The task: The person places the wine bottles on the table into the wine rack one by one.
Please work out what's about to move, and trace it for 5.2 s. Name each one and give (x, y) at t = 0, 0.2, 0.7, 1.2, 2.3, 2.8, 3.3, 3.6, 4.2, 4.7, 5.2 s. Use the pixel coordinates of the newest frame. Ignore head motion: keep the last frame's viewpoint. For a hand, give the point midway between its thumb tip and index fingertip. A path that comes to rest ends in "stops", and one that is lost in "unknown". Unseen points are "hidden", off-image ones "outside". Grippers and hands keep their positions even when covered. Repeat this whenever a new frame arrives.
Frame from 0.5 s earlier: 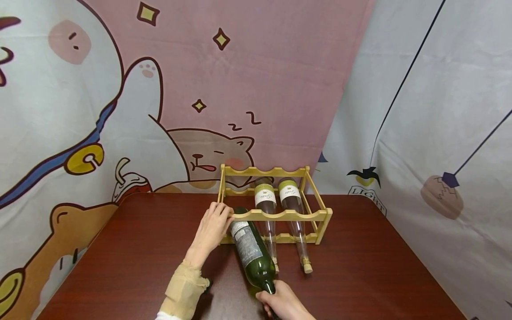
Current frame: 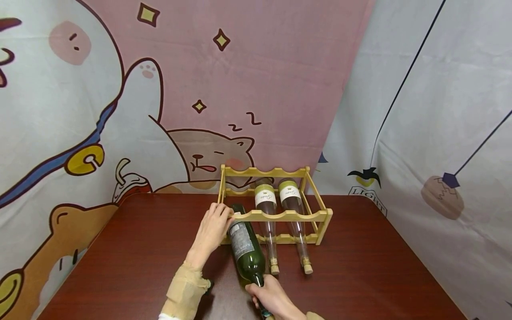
dark green wine bottle: (247, 250) (246, 247) (243, 239) (242, 232) (240, 220) (240, 216) (239, 213) stops
right hand: (251, 292) (247, 288) (243, 276) (240, 266) (236, 248) (236, 243) (235, 240) stops

